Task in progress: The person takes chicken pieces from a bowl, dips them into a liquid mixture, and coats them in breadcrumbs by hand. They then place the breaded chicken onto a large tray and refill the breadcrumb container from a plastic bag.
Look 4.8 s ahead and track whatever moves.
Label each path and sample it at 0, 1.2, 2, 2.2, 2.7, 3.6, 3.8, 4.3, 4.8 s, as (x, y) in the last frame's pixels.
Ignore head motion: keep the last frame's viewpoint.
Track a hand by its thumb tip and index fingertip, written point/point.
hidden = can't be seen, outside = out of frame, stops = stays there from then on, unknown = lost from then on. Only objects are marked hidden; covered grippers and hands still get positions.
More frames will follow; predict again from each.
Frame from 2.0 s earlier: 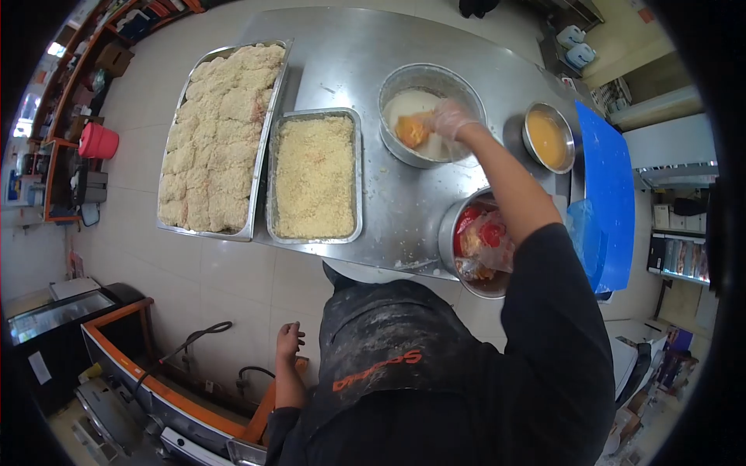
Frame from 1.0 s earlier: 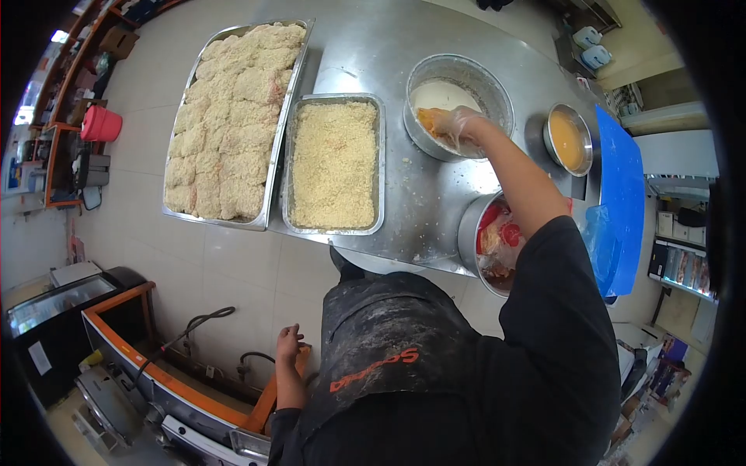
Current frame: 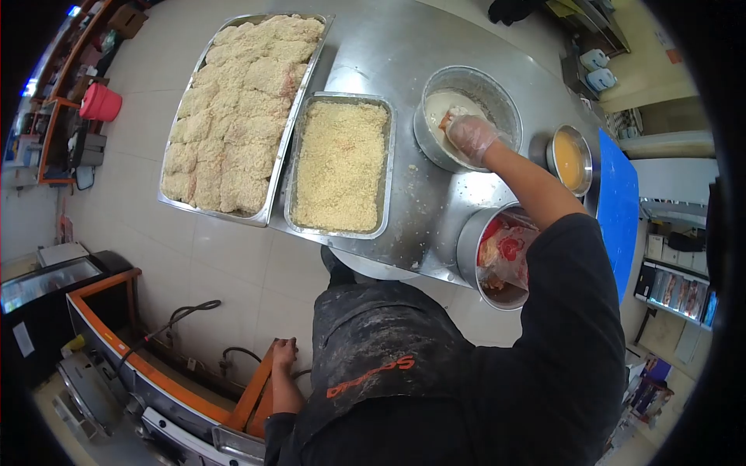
chicken piece: (449, 123) (473, 115) (319, 187) (319, 187) (319, 187) hidden hidden hidden (330, 181)
left hand: (294, 338)/(295, 343) (297, 345)/(300, 348) (248, 331)/(251, 334) (250, 337)/(251, 340) (261, 342)/(263, 349) (260, 350)/(263, 359) (261, 348)/(261, 356) (254, 335)/(257, 340) (253, 333)/(257, 338)
right hand: (453, 129)/(451, 128) (470, 108)/(485, 117) (366, 163)/(360, 141) (367, 165)/(326, 125) (320, 154)/(326, 156) (318, 150)/(322, 128) (308, 194)/(314, 153) (337, 150)/(341, 141) (305, 178)/(317, 145)

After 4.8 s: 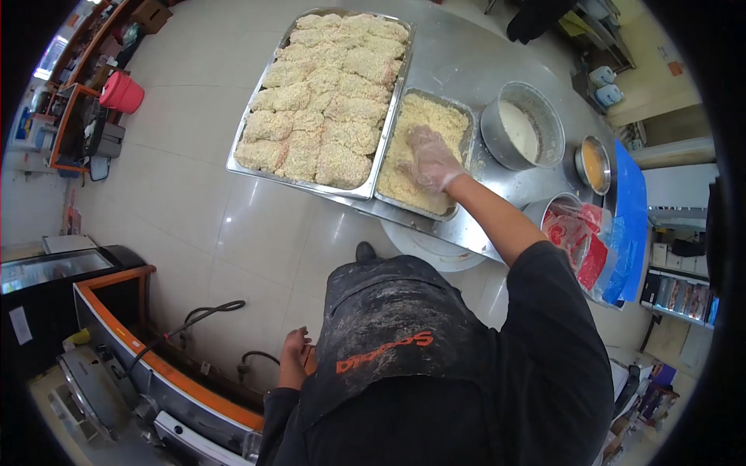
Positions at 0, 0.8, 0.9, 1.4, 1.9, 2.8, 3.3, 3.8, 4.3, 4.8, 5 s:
chicken piece: (422, 165) (421, 162) (419, 159) (423, 148) (425, 148) (422, 161) (420, 165) (421, 149) (420, 159) (432, 155) (430, 145)
right hand: (405, 159)/(413, 132) (425, 171)/(429, 155) (427, 168)/(427, 150) (428, 157)/(451, 151) (427, 159)/(442, 139) (422, 168)/(433, 147) (423, 188)/(419, 177) (433, 151)/(437, 152) (424, 169)/(431, 143) (435, 153)/(439, 142) (441, 146)/(444, 136)

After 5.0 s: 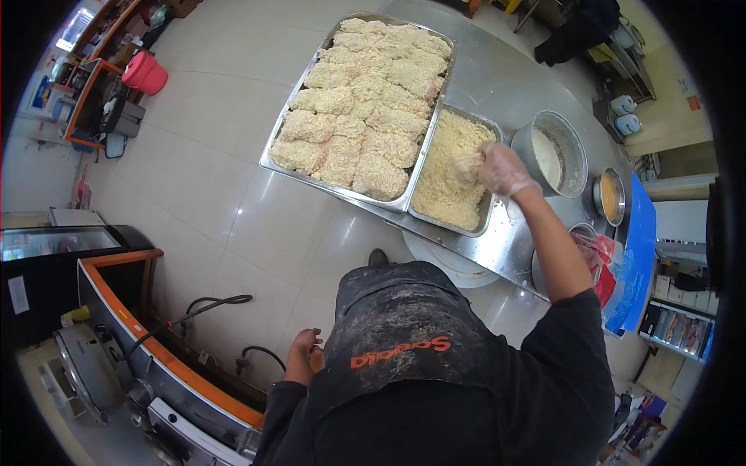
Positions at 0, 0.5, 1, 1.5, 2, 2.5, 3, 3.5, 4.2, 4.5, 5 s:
chicken piece: (467, 167) (358, 46) (333, 49) (354, 27) hidden hidden hidden hidden hidden hidden hidden
red and clear plastic bag: (598, 259) (598, 259) (598, 259) (598, 259) (598, 259) (577, 260) (585, 271) (593, 271) (586, 265) stops
left hand: (318, 332)/(319, 333) (316, 334)/(319, 335) (326, 361)/(330, 366) (316, 334)/(320, 340) (335, 294)/(330, 299) (401, 300)/(393, 305) (397, 332)/(392, 341) (395, 334)/(394, 338) (404, 337)/(405, 341) (404, 361)/(407, 365) (407, 350)/(408, 352)
right hand: (478, 169)/(481, 159) (358, 43)/(370, 48) (329, 42)/(330, 34) (366, 12)/(368, 7) (637, 281)/(633, 275) (570, 266)/(579, 259) (594, 284)/(593, 283) (588, 273)/(590, 257) (566, 277)/(561, 267) (568, 277)/(563, 268) (563, 270)/(561, 259)

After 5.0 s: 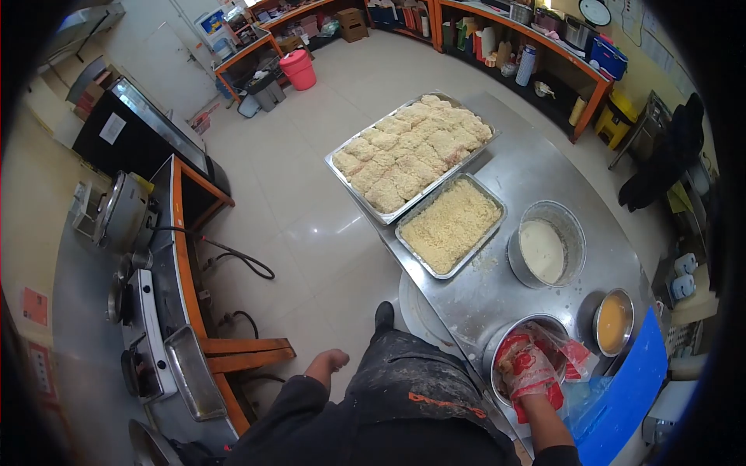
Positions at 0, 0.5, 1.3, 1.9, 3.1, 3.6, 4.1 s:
chicken piece: hidden hidden hidden hidden (573, 372) (554, 364) (566, 353)
left hand: (344, 362)/(344, 366) (343, 371)/(343, 376) (388, 327)/(393, 325) (422, 343)/(428, 341) (448, 350)/(456, 344) (434, 348)/(438, 345) (432, 346)/(436, 346)
right hand: (516, 359)/(520, 350) (514, 364)/(517, 353) (526, 381)/(530, 375) (531, 375)/(534, 372) (568, 378)/(570, 370) (579, 337)/(557, 358) (596, 338)/(575, 341)

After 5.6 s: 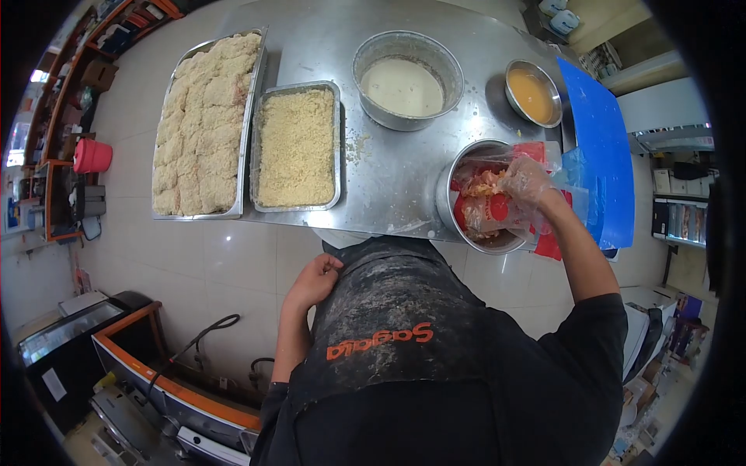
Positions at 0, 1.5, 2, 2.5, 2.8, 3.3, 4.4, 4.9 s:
chicken piece: (486, 184) (417, 69) (385, 81) (388, 55) (390, 92) (397, 61) (280, 144) (278, 142)
left hand: (338, 269)/(339, 269) (299, 310)/(300, 316) (309, 341)/(312, 343) (296, 327)/(300, 328) (308, 341)/(313, 345) (304, 330)/(308, 330) (273, 336)/(278, 332) (263, 323)/(268, 321)
right hand: (505, 190)/(514, 186) (425, 67)/(445, 76) (403, 73)/(409, 72) (393, 62)/(402, 59) (395, 105)/(398, 101) (403, 48)/(410, 49) (294, 117)/(309, 111) (271, 183)/(305, 155)

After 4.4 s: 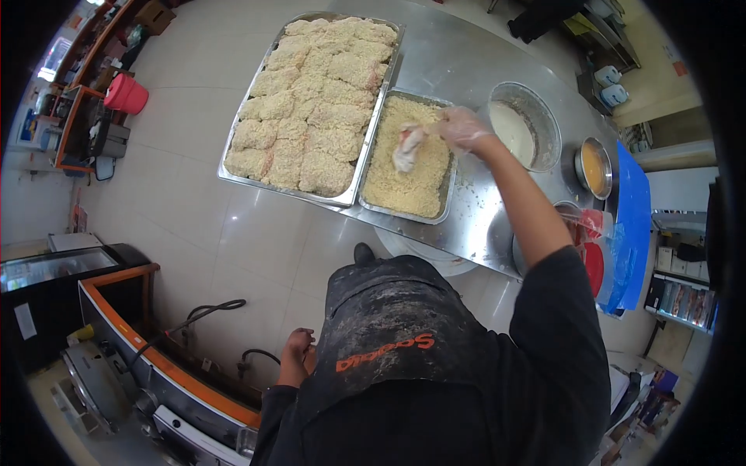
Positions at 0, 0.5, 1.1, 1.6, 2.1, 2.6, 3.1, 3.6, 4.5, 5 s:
chicken piece: (408, 148) (406, 145) hidden hidden (408, 137) (409, 140) (412, 114) (402, 153) stops
left hand: (308, 335)/(313, 332) (299, 320)/(304, 318) (298, 329)/(305, 327) (296, 321)/(301, 320) (301, 339)/(308, 333) (302, 334)/(308, 329) (302, 335)/(309, 330) (302, 330)/(309, 327) (300, 335)/(307, 331) (298, 326)/(304, 323)
right hand: (434, 128)/(442, 127) (389, 183)/(427, 167) (392, 182)/(420, 164) (407, 143)/(422, 118) (389, 146)/(405, 124) (405, 153)/(415, 135) (409, 123)/(417, 114) (404, 180)/(426, 158) (390, 197)/(413, 183) (391, 179)/(404, 149)

